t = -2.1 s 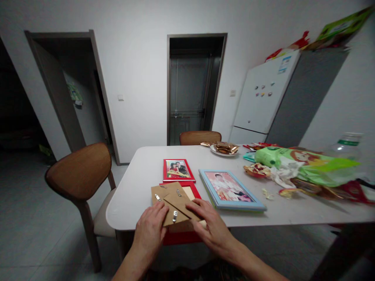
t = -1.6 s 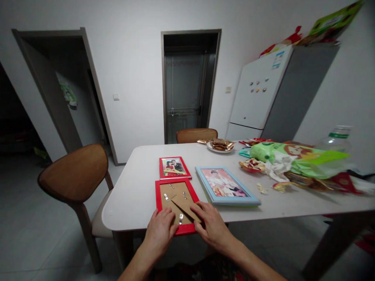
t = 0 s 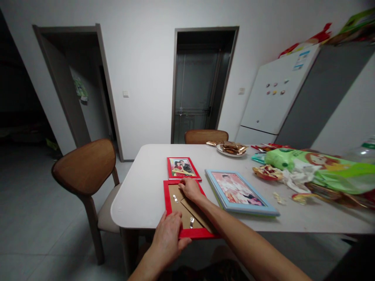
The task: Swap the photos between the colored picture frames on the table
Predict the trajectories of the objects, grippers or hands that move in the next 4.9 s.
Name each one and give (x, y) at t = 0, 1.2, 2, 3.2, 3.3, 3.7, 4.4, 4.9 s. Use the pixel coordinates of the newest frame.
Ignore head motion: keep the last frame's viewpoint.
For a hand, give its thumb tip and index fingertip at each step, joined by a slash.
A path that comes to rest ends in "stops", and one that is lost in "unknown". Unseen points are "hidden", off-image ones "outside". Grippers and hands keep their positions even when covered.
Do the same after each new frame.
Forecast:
red picture frame with purple wedding photo: (188, 208) (189, 207) (189, 208) (191, 189) (191, 186) (221, 169) (229, 179) (231, 181)
brown frame backing board: (186, 207) (187, 206) (188, 206) (197, 188) hidden hidden hidden hidden
left hand: (189, 242)/(183, 217) (188, 239)/(184, 216) (187, 240)/(183, 215) (198, 216)/(195, 208) (202, 201)/(195, 194) (226, 186)/(219, 180) (228, 197)/(224, 193) (192, 180)/(189, 170)
right hand: (180, 184)/(180, 185) (193, 196)/(193, 202) (196, 208)/(191, 208) (217, 210)/(210, 205) (201, 211)/(193, 210) (243, 180)/(237, 176) (251, 181)/(244, 176) (248, 184)/(241, 175)

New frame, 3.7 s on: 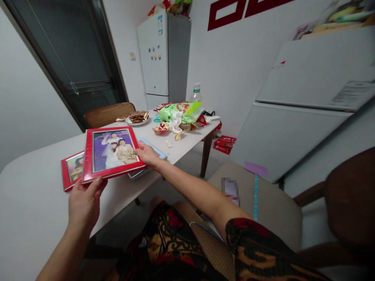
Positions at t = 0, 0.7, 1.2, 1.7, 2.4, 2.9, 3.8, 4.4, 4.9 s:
red picture frame with purple wedding photo: (112, 152) (134, 154) (132, 156) (135, 157) stops
red picture frame: (75, 170) (75, 170) (79, 167) (83, 207) (42, 226) (71, 223) (79, 223) stops
brown frame backing board: hidden hidden hidden hidden (24, 235) (55, 229) (67, 226) (74, 224) (81, 220)
photo of couple in red dress and dark suit: (76, 169) (76, 169) (80, 166) (85, 204) hidden hidden hidden hidden hidden
left hand: (103, 174)/(97, 171) (128, 174)/(126, 172) (93, 180)/(85, 171) (103, 238)/(96, 216) (10, 243)/outside (50, 266)/(26, 267) (84, 262)/(76, 252) (84, 264)/(74, 258) (82, 265)/(72, 261)
right hand: (133, 152)/(130, 151) (145, 148)/(141, 146) (137, 154)/(130, 149) (117, 193)/(105, 190) (69, 224)/(61, 205) (86, 233)/(76, 219) (84, 242)/(78, 246) (102, 207)/(97, 208) (104, 198)/(103, 200)

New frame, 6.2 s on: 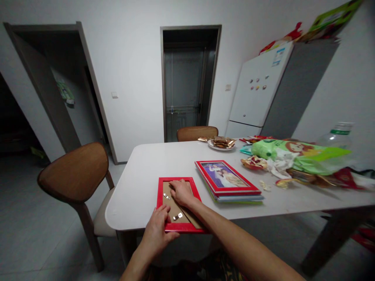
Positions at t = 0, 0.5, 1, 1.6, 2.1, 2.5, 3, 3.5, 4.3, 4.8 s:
brown frame backing board: (179, 205) (178, 201) (171, 194) (138, 205) (134, 205) stops
photo of couple in red dress and dark suit: hidden hidden hidden (181, 201) (182, 198) (169, 186) (153, 203) (154, 204) (156, 180) (185, 196)
left hand: (175, 236)/(172, 223) (176, 235)/(174, 224) (163, 199)/(158, 191) (129, 207)/(127, 199) (168, 213)/(165, 197) (169, 204)/(173, 188) (141, 215)/(138, 208) (142, 217)/(140, 209) (151, 198)/(152, 187) (166, 205)/(160, 193)
right hand: (172, 190)/(169, 184) (182, 208)/(181, 200) (175, 200)/(171, 188) (199, 202)/(196, 193) (198, 196)/(199, 180) (193, 193)/(194, 178) (198, 200)/(195, 192) (197, 201)/(193, 193) (164, 181)/(167, 169) (195, 189)/(189, 179)

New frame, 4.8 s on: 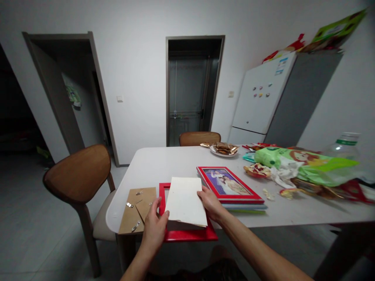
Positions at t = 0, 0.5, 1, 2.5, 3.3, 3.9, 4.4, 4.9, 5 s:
red picture frame: (185, 212) (185, 212) (181, 209) (180, 210) (180, 210) (179, 208) stops
brown frame backing board: (139, 209) (139, 209) (139, 209) (138, 208) (174, 204) (180, 205) (178, 204) stops
photo of couple in red dress and dark suit: (186, 201) (185, 204) (183, 205) (180, 207) hidden hidden hidden hidden hidden
left hand: (167, 209)/(161, 196) (175, 228)/(173, 211) (176, 230)/(175, 213) (129, 233)/(132, 216) (170, 223)/(172, 211) (183, 233)/(178, 216) (176, 236)/(176, 224) (176, 238)/(175, 228) (175, 237)/(175, 229)
right hand: (197, 195)/(190, 184) (193, 195)/(186, 188) (190, 195)/(183, 189) (137, 235)/(141, 215) (193, 215)/(183, 203) (192, 220)/(184, 214) (189, 202)/(186, 198) (189, 200)/(189, 205) (189, 200)/(189, 205)

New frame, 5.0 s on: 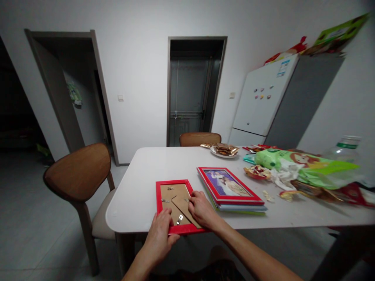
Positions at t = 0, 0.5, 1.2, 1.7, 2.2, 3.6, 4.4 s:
right hand: (190, 201)/(190, 205) (169, 203)/(164, 203) (166, 198)/(164, 198) (165, 201)/(164, 204) (172, 188)/(171, 189) (178, 226)/(177, 230) (181, 222)/(178, 226)

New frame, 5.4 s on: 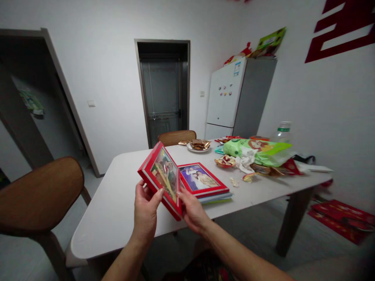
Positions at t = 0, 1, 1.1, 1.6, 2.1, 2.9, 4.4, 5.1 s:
red picture frame with purple wedding photo: (199, 179) (199, 179) (199, 179) (156, 178) stops
red picture frame: (162, 180) (198, 174) (195, 174) (154, 169) (149, 169) (149, 169) (170, 192) (164, 225)
photo of couple in red dress and dark suit: (165, 176) (198, 173) (195, 173) (154, 168) (150, 168) (150, 168) hidden hidden
light blue picture frame: (211, 197) (211, 197) (211, 197) (158, 189) stops
green picture frame: (214, 202) (214, 202) (214, 202) (159, 193) (156, 193) (156, 193) hidden hidden
left hand: (161, 187)/(151, 177) (195, 190)/(188, 182) (190, 188)/(185, 181) (145, 177)/(146, 177) (135, 177)/(127, 174) (143, 166)/(152, 175) (168, 208)/(163, 198) (172, 248)/(181, 227)
right hand: (176, 190)/(172, 184) (215, 176)/(210, 174) (211, 179)/(206, 176) (168, 175)/(164, 171) (169, 168)/(173, 159) (164, 166)/(157, 177) (182, 179)/(179, 171) (181, 213)/(176, 202)

